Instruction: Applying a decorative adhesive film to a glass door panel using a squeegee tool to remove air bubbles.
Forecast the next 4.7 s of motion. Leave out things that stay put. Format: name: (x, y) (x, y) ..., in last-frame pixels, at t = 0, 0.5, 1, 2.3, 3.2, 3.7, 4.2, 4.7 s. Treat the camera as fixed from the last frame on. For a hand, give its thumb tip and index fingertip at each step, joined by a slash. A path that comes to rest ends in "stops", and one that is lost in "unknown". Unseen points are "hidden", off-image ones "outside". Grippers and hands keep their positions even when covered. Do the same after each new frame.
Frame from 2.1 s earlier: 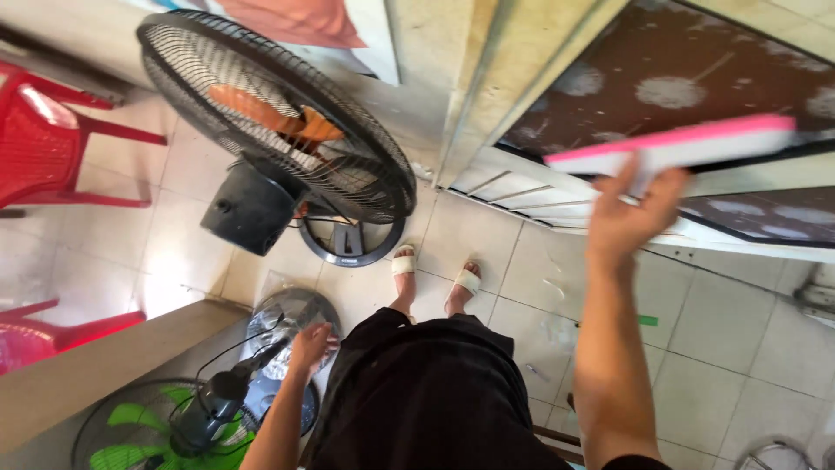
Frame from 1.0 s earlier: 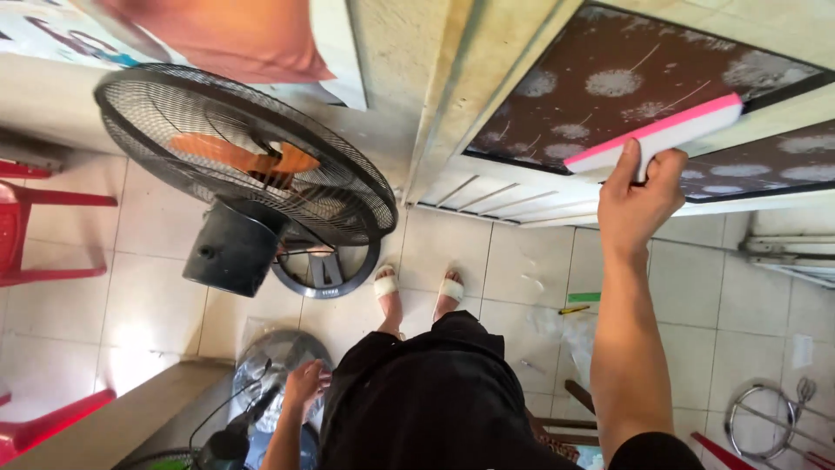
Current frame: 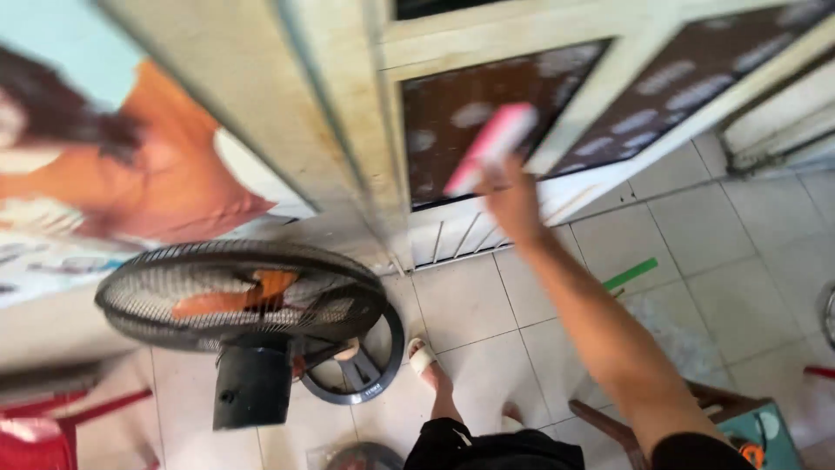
pink and white squeegee: (491, 149) (660, 399) outside outside stops
brown checkered cloth: (666, 467) (666, 467) (666, 467) outside (405, 413) (404, 411) (397, 427) (383, 442)
clear plastic water bottle: hidden outside outside outside (518, 226) (459, 256) (480, 263) (532, 281)
left hand: (350, 422)/(361, 418) (386, 466)/outside outside (562, 468)/(548, 465) (400, 417)/(395, 414) (402, 414)/(394, 416) (391, 431)/(385, 434) (378, 443)/(370, 448)
right hand: (479, 180)/(487, 182) (621, 393)/(623, 398) outside outside (502, 178)/(477, 173) (445, 209)/(432, 213) (467, 219)/(461, 232) (512, 247)/(518, 242)

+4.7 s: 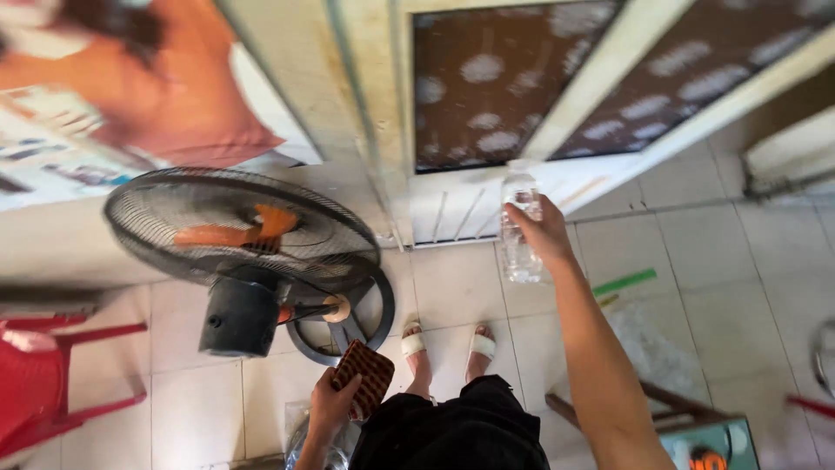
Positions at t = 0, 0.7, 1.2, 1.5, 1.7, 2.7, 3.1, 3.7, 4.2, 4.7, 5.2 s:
brown checkered cloth: (364, 379) (478, 375) (556, 414) (558, 409) (566, 402) (444, 115) (457, 143) (519, 180) (439, 187) (457, 179) (452, 119)
clear plastic water bottle: (522, 227) outside outside outside stops
left hand: (359, 378)/(351, 383) (464, 376)/(447, 369) (538, 418)/(522, 410) (549, 417)/(525, 400) (556, 409)/(529, 394) (349, 317)/(359, 316) (348, 331)/(355, 332) (349, 343)/(354, 343) (351, 355)/(354, 354) (350, 360)/(353, 358) (347, 350)/(351, 348)
right hand: (510, 207)/(517, 204) (652, 456)/outside outside unknown

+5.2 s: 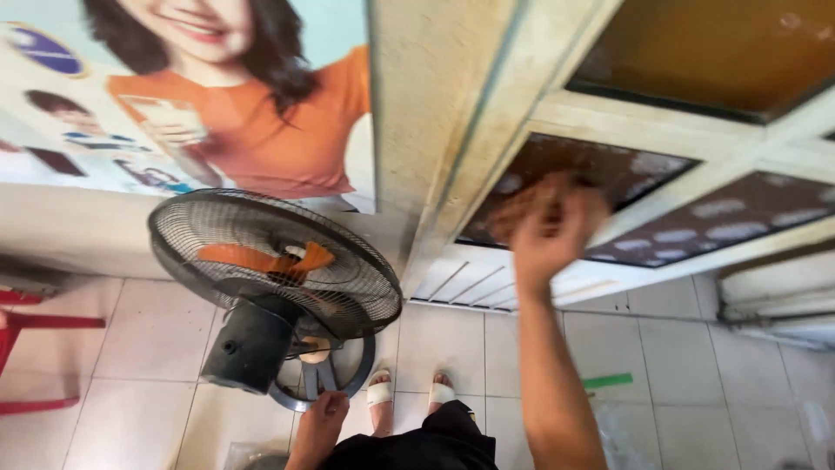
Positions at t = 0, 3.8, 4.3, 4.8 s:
brown checkered cloth: (538, 209) outside outside outside
left hand: (344, 400)/(346, 398) outside outside outside
right hand: (539, 191)/(552, 181) outside unknown

